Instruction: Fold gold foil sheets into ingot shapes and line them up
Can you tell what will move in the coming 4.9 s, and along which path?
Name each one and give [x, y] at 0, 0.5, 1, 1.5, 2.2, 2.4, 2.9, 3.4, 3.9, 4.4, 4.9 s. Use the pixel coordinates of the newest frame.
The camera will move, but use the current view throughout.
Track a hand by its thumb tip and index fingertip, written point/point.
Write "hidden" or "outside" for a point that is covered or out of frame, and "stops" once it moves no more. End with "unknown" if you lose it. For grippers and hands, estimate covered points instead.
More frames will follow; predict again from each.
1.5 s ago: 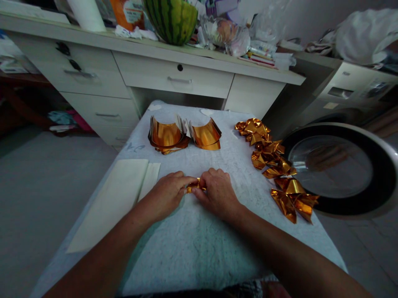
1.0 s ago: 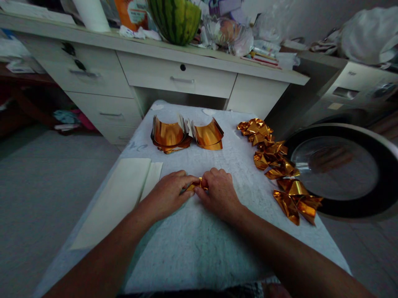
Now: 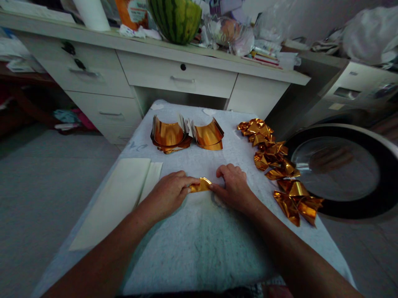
folded gold foil ingot: [200, 185] [201, 185] [200, 185] [202, 182] [202, 183] [202, 183] [203, 185] [202, 186] [203, 184] [202, 181] [208, 183]
left hand: [189, 187]/[202, 184] [188, 187]/[201, 184] [194, 192]/[203, 185] [195, 185]/[203, 184] [192, 182]/[198, 182] [192, 180]/[197, 181] [192, 184]/[198, 183] [192, 184]/[197, 184] [194, 182]/[198, 184] [195, 177]/[195, 180] [197, 177]/[198, 182]
right hand: [212, 184]/[217, 178] [220, 184]/[221, 178] [210, 188]/[208, 185] [210, 184]/[210, 185] [212, 182]/[207, 182] [213, 182]/[206, 179] [213, 185]/[207, 180] [213, 185]/[206, 177] [213, 183]/[207, 178] [217, 183]/[213, 186] [222, 183]/[221, 181]

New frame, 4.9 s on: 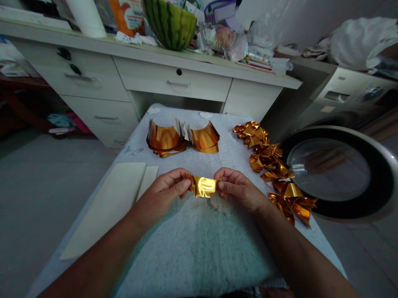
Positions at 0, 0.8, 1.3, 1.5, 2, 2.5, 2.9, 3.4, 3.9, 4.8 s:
folded gold foil ingot: [203, 186] [204, 189] [205, 191] [205, 184] [205, 186] [201, 185] [199, 184] [201, 183] [202, 184] [225, 159]
left hand: [192, 181]/[193, 185] [193, 188]/[190, 188] [195, 191]/[190, 188] [192, 191]/[193, 193] [187, 192]/[194, 197] [192, 182]/[195, 183] [189, 181]/[195, 181] [193, 182]/[198, 181] [194, 182]/[198, 184] [197, 182]/[198, 173]
right hand: [217, 186]/[216, 184] [218, 187]/[218, 185] [218, 188]/[220, 187] [215, 190]/[215, 178] [212, 183]/[215, 182] [211, 182]/[210, 184] [209, 185]/[207, 187] [211, 183]/[210, 184] [211, 182]/[210, 183] [238, 165]/[238, 164]

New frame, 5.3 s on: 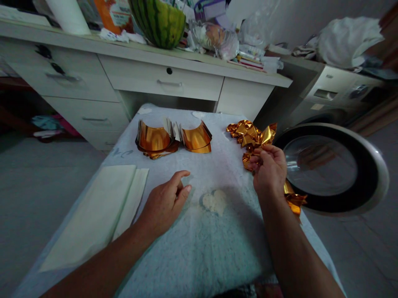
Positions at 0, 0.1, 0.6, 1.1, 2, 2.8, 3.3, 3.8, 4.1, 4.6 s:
folded gold foil ingot: [268, 136] [274, 138] [265, 149] stops
gold foil sheet with white back: hidden hidden hidden hidden [197, 137] [196, 137] [202, 141] [203, 157] [197, 165] [194, 172]
left hand: [189, 186]/[190, 176] [189, 186]/[190, 177] [189, 187]/[190, 177] [189, 188]/[192, 180] [187, 190]/[193, 190] [188, 191]/[192, 193] [188, 191]/[192, 193] [185, 179]/[182, 188] [174, 173]/[169, 167] [174, 180]/[172, 161]
right hand: [261, 152]/[266, 148] [260, 151]/[267, 148] [256, 152]/[269, 147] [234, 160]/[237, 151] [212, 167]/[211, 165] [212, 136]/[211, 139] [222, 141]/[220, 144] [227, 153]/[230, 155] [219, 159]/[222, 161] [216, 161]/[220, 162]

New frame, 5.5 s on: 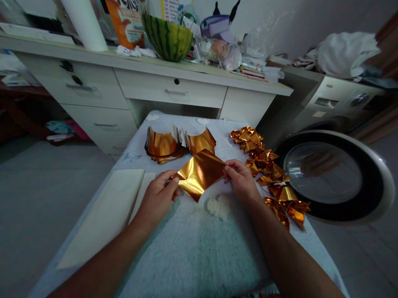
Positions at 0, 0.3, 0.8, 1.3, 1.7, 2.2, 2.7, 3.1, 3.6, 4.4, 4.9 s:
gold foil sheet with white back: [200, 174] [202, 170] [205, 177] [197, 190] [196, 188] [198, 186] [199, 186] [201, 188] stops
right hand: [223, 167]/[224, 168] [226, 167]/[227, 165] [225, 175]/[227, 176] [217, 195]/[217, 197] [210, 190]/[211, 192] [210, 178]/[214, 180] [210, 178]/[214, 177] [210, 178]/[212, 170] [209, 178]/[213, 180] stops

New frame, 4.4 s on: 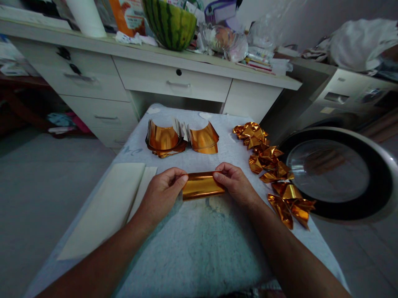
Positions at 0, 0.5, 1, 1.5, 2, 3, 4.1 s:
left hand: [190, 176]/[190, 181] [188, 175]/[190, 179] [187, 176]/[188, 182] [187, 184]/[188, 190] [187, 183]/[187, 188] [185, 182]/[187, 175] [192, 190]/[192, 185]
right hand: [212, 174]/[216, 177] [212, 174]/[216, 177] [213, 174]/[215, 179] [215, 180]/[216, 184] [216, 178]/[216, 181] [216, 177]/[216, 180] [217, 179]/[210, 182]

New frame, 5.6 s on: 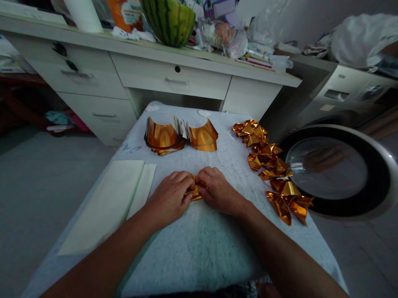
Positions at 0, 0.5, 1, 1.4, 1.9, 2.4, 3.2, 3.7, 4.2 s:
left hand: [190, 192]/[193, 193] [186, 196]/[194, 188] stops
right hand: [201, 188]/[195, 186] [192, 194]/[195, 185] [191, 196]/[197, 175] [198, 198]/[199, 167] [215, 196]/[213, 160] [222, 179]/[216, 152] [219, 170]/[217, 152] [220, 169]/[218, 154] [221, 171]/[218, 156]

